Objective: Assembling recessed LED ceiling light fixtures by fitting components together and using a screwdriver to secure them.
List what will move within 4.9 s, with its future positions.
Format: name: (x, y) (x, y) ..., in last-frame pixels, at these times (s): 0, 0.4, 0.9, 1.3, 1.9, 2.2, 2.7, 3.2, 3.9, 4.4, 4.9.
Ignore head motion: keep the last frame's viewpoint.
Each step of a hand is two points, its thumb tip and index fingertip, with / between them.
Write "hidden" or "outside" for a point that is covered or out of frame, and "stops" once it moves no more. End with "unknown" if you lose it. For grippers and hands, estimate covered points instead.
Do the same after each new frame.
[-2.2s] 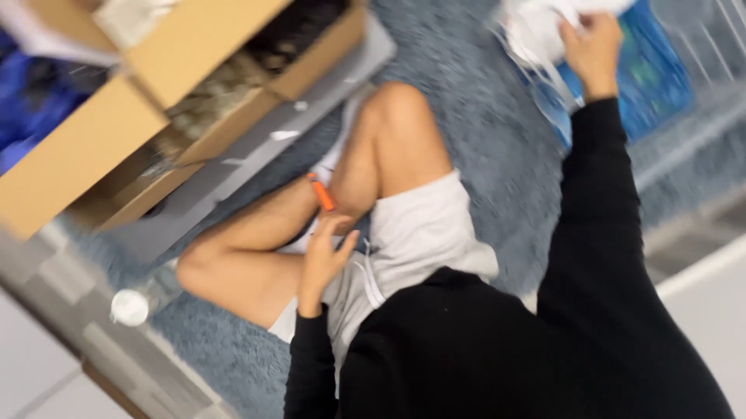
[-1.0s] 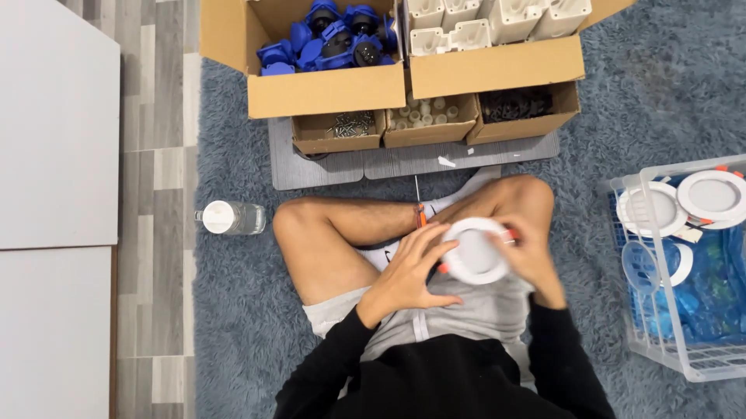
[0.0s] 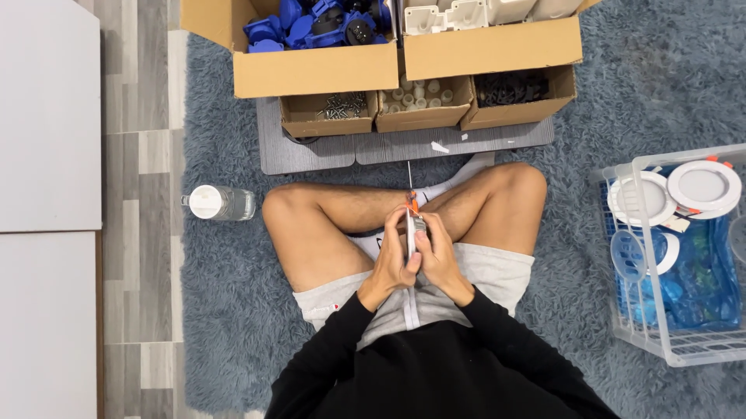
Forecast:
white trim ring: (410, 236) (389, 234) (358, 229) (321, 231) (351, 230) (373, 228) (371, 230) (384, 222) (402, 206) (401, 219) (383, 220)
round metal LED housing with orange clips: (418, 235) (412, 234) (410, 240) (387, 167) (386, 150) stops
frosted white diffuser disc: (401, 237) (394, 234) (366, 227) (327, 228) (357, 226) (381, 225) (429, 145) (429, 93) stops
left hand: (421, 256)/(406, 208) (371, 229)/(393, 212) (341, 233)/(360, 203) (303, 239)/(317, 204) (333, 237)/(340, 209) (359, 237)/(363, 208) (356, 233)/(364, 208) (371, 231)/(371, 212) (389, 233)/(380, 216) (379, 229)/(371, 202) (362, 224)/(357, 199)
right hand: (418, 231)/(410, 215) (404, 240)/(406, 215) (411, 259)/(411, 216) (397, 188)/(412, 160) (393, 174)/(410, 137) (393, 223)/(397, 197) (443, 150)/(440, 144) (415, 201)/(412, 178) (417, 224)/(418, 212) (419, 225)/(419, 214) (409, 215)/(401, 189)

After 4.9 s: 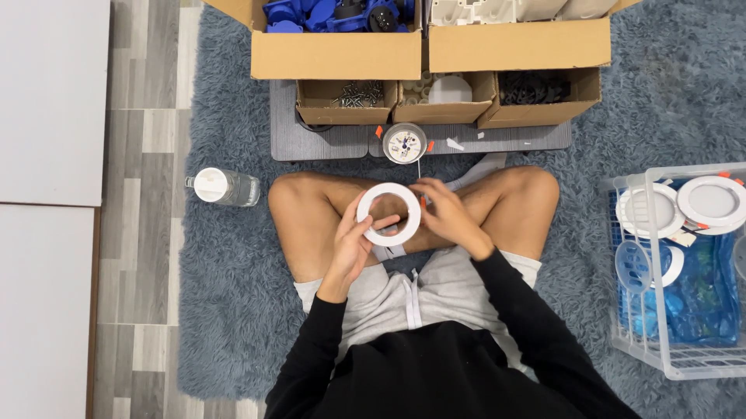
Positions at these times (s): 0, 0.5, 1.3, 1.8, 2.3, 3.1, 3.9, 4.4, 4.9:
orange-handled screwdriver: (422, 196) (420, 188) (507, 215) (511, 213) (496, 206) (469, 191) (433, 186) stops
white trim ring: (388, 214) (372, 207) (382, 208) hidden hidden outside stops
round metal LED housing with orange clips: (404, 144) (404, 144) (404, 144) (404, 144) (404, 144) (411, 136) (425, 219) (435, 214) (431, 207)
left hand: (369, 216)/(365, 191) (353, 212)/(353, 192) (362, 212)/(367, 191) (321, 84)/(321, 58) (351, 97)/(342, 75) (425, 155)/(395, 115) (438, 242)/(419, 188) (430, 232)/(418, 212) (428, 226)/(412, 205)
right hand: (416, 210)/(410, 184) (418, 215)/(415, 196) (547, 222)/(570, 204) (543, 198)/(544, 182) (530, 194)/(533, 177) (476, 202)/(484, 193) (431, 234)/(434, 220) (445, 222)/(456, 207) (442, 212)/(457, 206)

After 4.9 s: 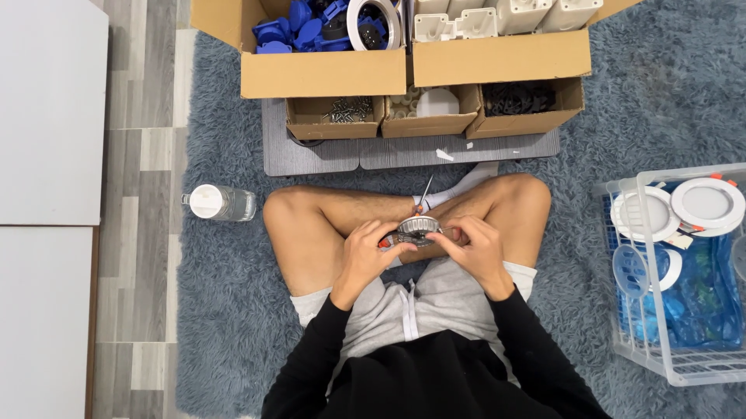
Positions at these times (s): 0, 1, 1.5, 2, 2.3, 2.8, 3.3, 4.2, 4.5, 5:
round metal LED housing with orange clips: (418, 229) (413, 230) (414, 231) (415, 238) (414, 237) (417, 241) (420, 239) (371, 150) outside (292, 13)
left hand: (416, 248)/(400, 228) (412, 247)/(394, 231) (413, 247)/(395, 230) (412, 251)/(407, 230) (410, 250)/(405, 229) (417, 261)/(410, 236) (419, 258)/(412, 232) (350, 166)/(353, 141) (274, 9)/outside (303, 43)/(300, 13)
right hand: (430, 234)/(445, 228) (424, 235)/(440, 223) (426, 235)/(441, 223) (424, 245)/(430, 223) (423, 244)/(428, 222) (426, 245)/(431, 221) (428, 241)/(438, 218) (474, 221)/(493, 193) (483, 217)/(495, 203) (511, 217)/(520, 203)

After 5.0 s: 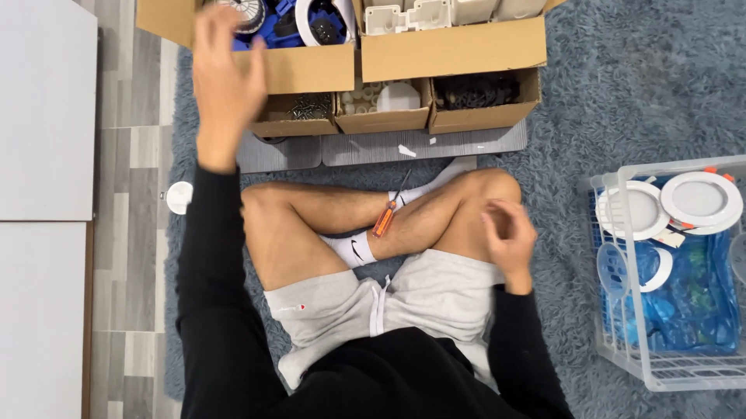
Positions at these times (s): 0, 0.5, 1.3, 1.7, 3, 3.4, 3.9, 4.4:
white trim ring: (702, 200) (701, 193) (694, 208) (719, 236) (360, 244) (365, 246) (330, 236) (331, 231)
round metal LED housing with orange clips: hidden hidden hidden hidden (380, 240) (381, 243) (398, 233) (380, 165)
frosted white diffuser disc: (702, 199) (701, 193) (696, 209) (723, 237) hidden hidden (334, 234) (334, 229)
left hand: (255, 49)/(245, 21) (379, 218)/(382, 213) (419, 290)/(423, 285) (415, 277)/(418, 273) (384, 262)/(369, 212) (361, 245)/(381, 222) (320, 230)/(331, 207) (314, 232)/(324, 215)
right hand: (488, 216)/(496, 202) (695, 208)/(729, 204) (719, 223)/(718, 225) (742, 248)/outside (378, 248)/(376, 220) (378, 244)/(380, 222) (391, 255)/(395, 208) (379, 188)/(399, 163)

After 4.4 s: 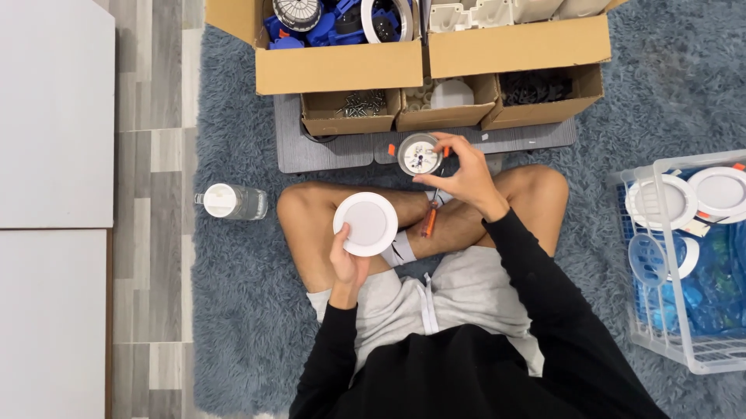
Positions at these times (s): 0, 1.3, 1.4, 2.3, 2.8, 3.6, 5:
white trim ring: (365, 223) (390, 219) (392, 218) (425, 237) (421, 219) (408, 212) outside
frosted white diffuser disc: (365, 222) (451, 91) stops
left hand: (344, 227)/(349, 210) (378, 233)/(377, 219) (380, 234)/(379, 219) (411, 254)/(407, 244) (407, 238)/(400, 223) (402, 227)/(395, 210) (368, 14)/(381, 5)
right hand: (417, 178)/(438, 152) (448, 150)/(449, 138) (430, 195)/(429, 170) (441, 243)/(442, 233) (446, 238)/(447, 224) (439, 214)/(443, 192) (428, 220)/(422, 202)

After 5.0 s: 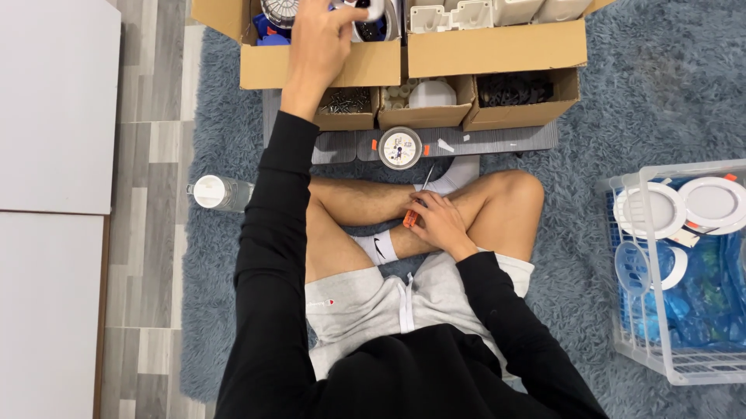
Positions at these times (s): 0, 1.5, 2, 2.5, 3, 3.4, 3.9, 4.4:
orange-handled screwdriver: (418, 200) (449, 192) (501, 159) (436, 131) (420, 127) (416, 127) (389, 129) (385, 120)
white trim ring: (359, 5) (364, 28) hidden hidden hidden hidden hidden hidden
left hand: (348, 22)/(360, 14) (420, 164)/(378, 128) (421, 165)/(390, 136) stops
right hand: (411, 224)/(407, 206) (449, 200)/(459, 184) (537, 163)/(591, 148) (471, 145)/(504, 124) (456, 145)/(483, 120) (449, 141)/(470, 116) (430, 146)/(412, 136) (412, 130)/(398, 110)

